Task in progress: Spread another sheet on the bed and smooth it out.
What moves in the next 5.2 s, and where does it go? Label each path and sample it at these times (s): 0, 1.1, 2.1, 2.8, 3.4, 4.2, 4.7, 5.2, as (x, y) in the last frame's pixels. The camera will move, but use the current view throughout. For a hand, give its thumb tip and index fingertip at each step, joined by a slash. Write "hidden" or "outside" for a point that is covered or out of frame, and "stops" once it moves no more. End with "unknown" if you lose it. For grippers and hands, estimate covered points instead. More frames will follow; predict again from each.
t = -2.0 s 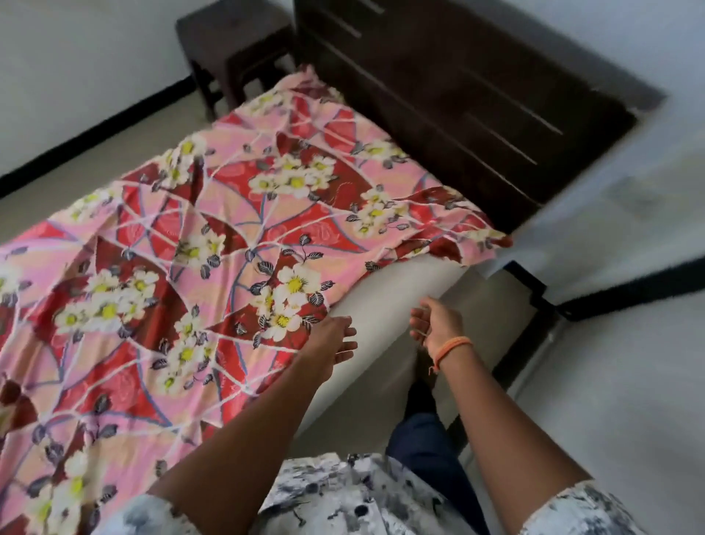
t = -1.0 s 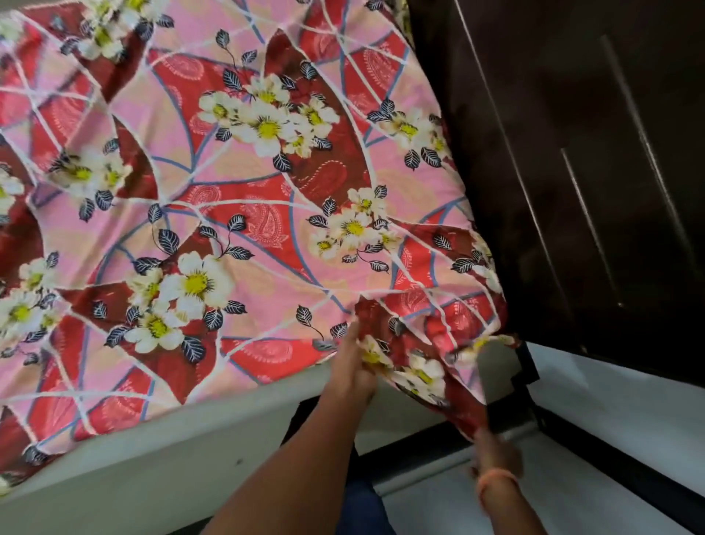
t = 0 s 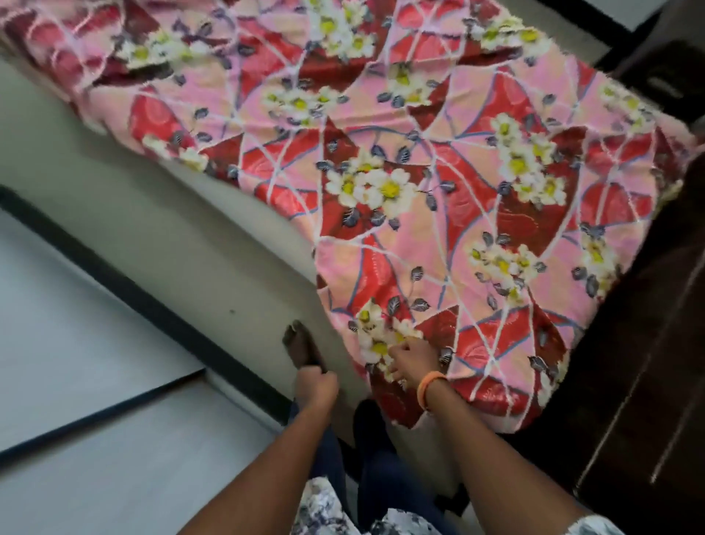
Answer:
pink and red floral bedsheet: (408, 143) (293, 136) (150, 11) (190, 49) (178, 37) outside stops
left hand: (329, 374)/(330, 376) (225, 286)/(229, 296) (90, 216)/(97, 221) (108, 121)/(125, 126) (75, 179)/(91, 199) outside outside outside
right hand: (387, 349)/(390, 360) (308, 245)/(323, 242) (144, 174)/(142, 178) (74, 92)/(76, 92) (61, 81)/(60, 84) outside outside outside

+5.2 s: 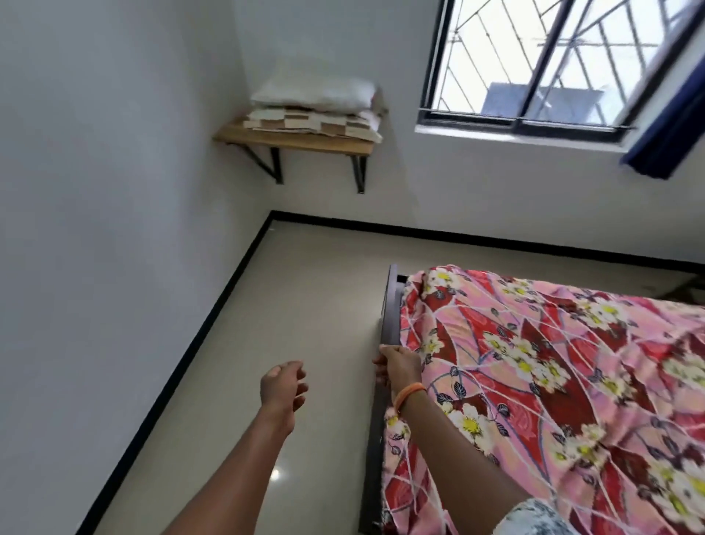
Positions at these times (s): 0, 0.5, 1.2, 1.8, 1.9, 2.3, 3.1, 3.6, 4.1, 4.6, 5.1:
pink and red floral bedsheet: (573, 397) (573, 397) (573, 397) (573, 397) (573, 397) (573, 397) (510, 352) (500, 332) (503, 321) (501, 314) (559, 307)
left hand: (300, 361)/(300, 364) (297, 269)/(298, 273) (380, 184)/(380, 186) (447, 174)/(446, 173) (458, 171)/(458, 171) (506, 187)/(504, 188) (512, 278)/(498, 286) (497, 271)/(493, 273) (482, 273)/(480, 276) (463, 270)/(463, 274) (567, 277)/(559, 284)
right hand: (382, 350)/(378, 353) (372, 280)/(368, 280) (415, 203)/(411, 203) (467, 205)/(464, 201) (480, 203)/(477, 198) (510, 216)/(509, 212) (466, 270)/(474, 277) (459, 269)/(459, 272) (445, 269)/(443, 269) (427, 273)/(435, 275) (525, 276)/(524, 279)

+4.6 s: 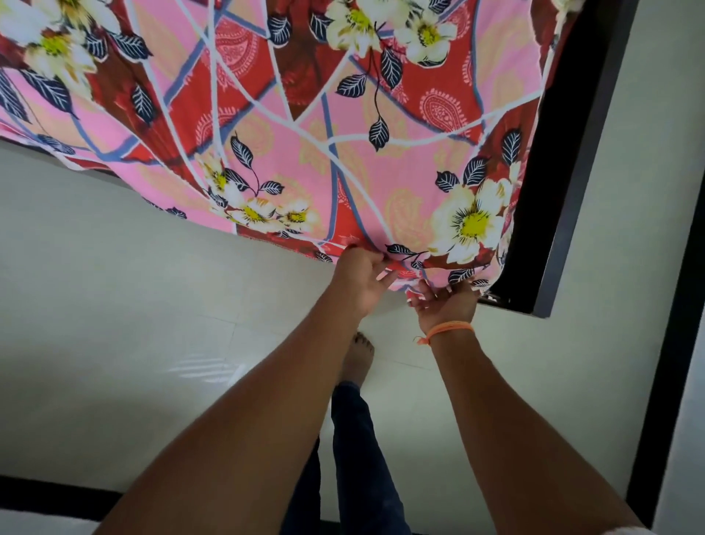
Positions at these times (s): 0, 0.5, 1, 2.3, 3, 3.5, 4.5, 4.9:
pink and red floral bedsheet: (319, 116) outside outside outside outside outside outside outside
left hand: (378, 264)/(386, 243) (32, 136)/(75, 154) (3, 92)/(20, 114) outside outside outside outside outside
right hand: (459, 281)/(436, 275) (202, 186)/(193, 202) (114, 126)/(90, 153) outside outside outside outside outside

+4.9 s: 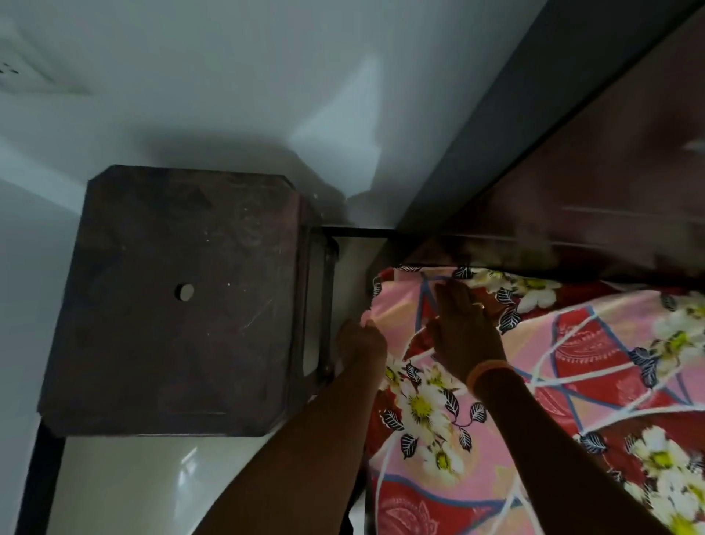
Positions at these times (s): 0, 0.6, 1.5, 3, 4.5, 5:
pink and red floral bedsheet: (562, 403) (568, 425) (534, 459) (562, 489) (525, 469) (520, 476)
left hand: (363, 320)/(352, 326) (443, 304)/(442, 312) (382, 333)/(375, 344) (424, 329)/(420, 332) (426, 336)/(435, 353) unknown
right hand: (434, 326)/(442, 292) (440, 317)/(441, 320) (430, 320)/(431, 320) (539, 339)/(547, 339) unknown

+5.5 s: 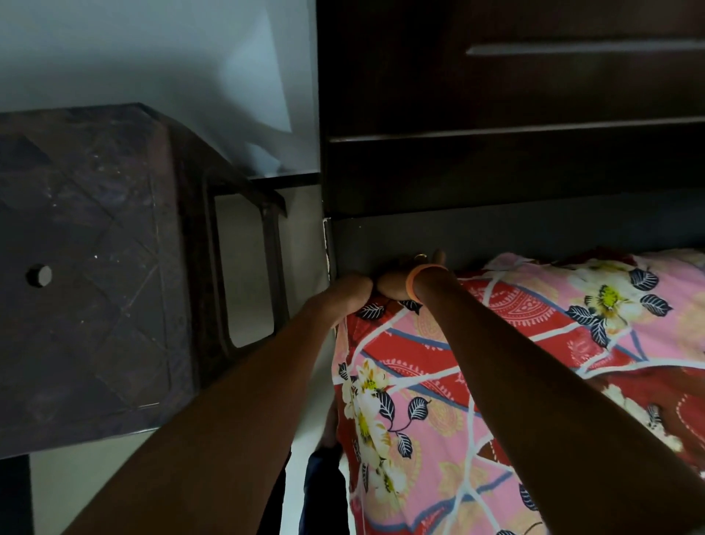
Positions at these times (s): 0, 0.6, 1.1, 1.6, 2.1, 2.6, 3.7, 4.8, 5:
pink and red floral bedsheet: (496, 408) outside stops
left hand: (372, 282)/(372, 295) (417, 389)/(417, 331) outside unknown
right hand: (393, 277)/(398, 274) (452, 404)/(485, 362) outside unknown

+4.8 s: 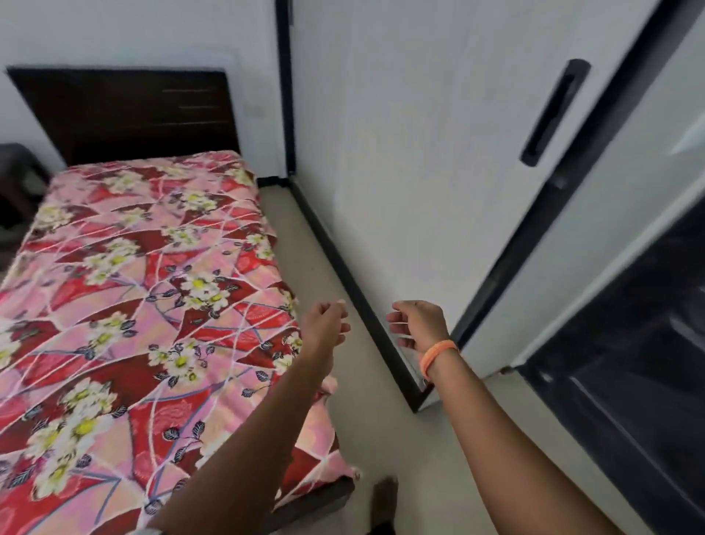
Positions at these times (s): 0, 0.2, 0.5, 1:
left hand: (340, 298)/(343, 302) (332, 239)/(335, 242) (297, 187)/(298, 187) (246, 117)/(249, 120)
right hand: (393, 302)/(389, 306) (365, 239)/(360, 243) (317, 189)/(316, 191) (265, 113)/(263, 116)

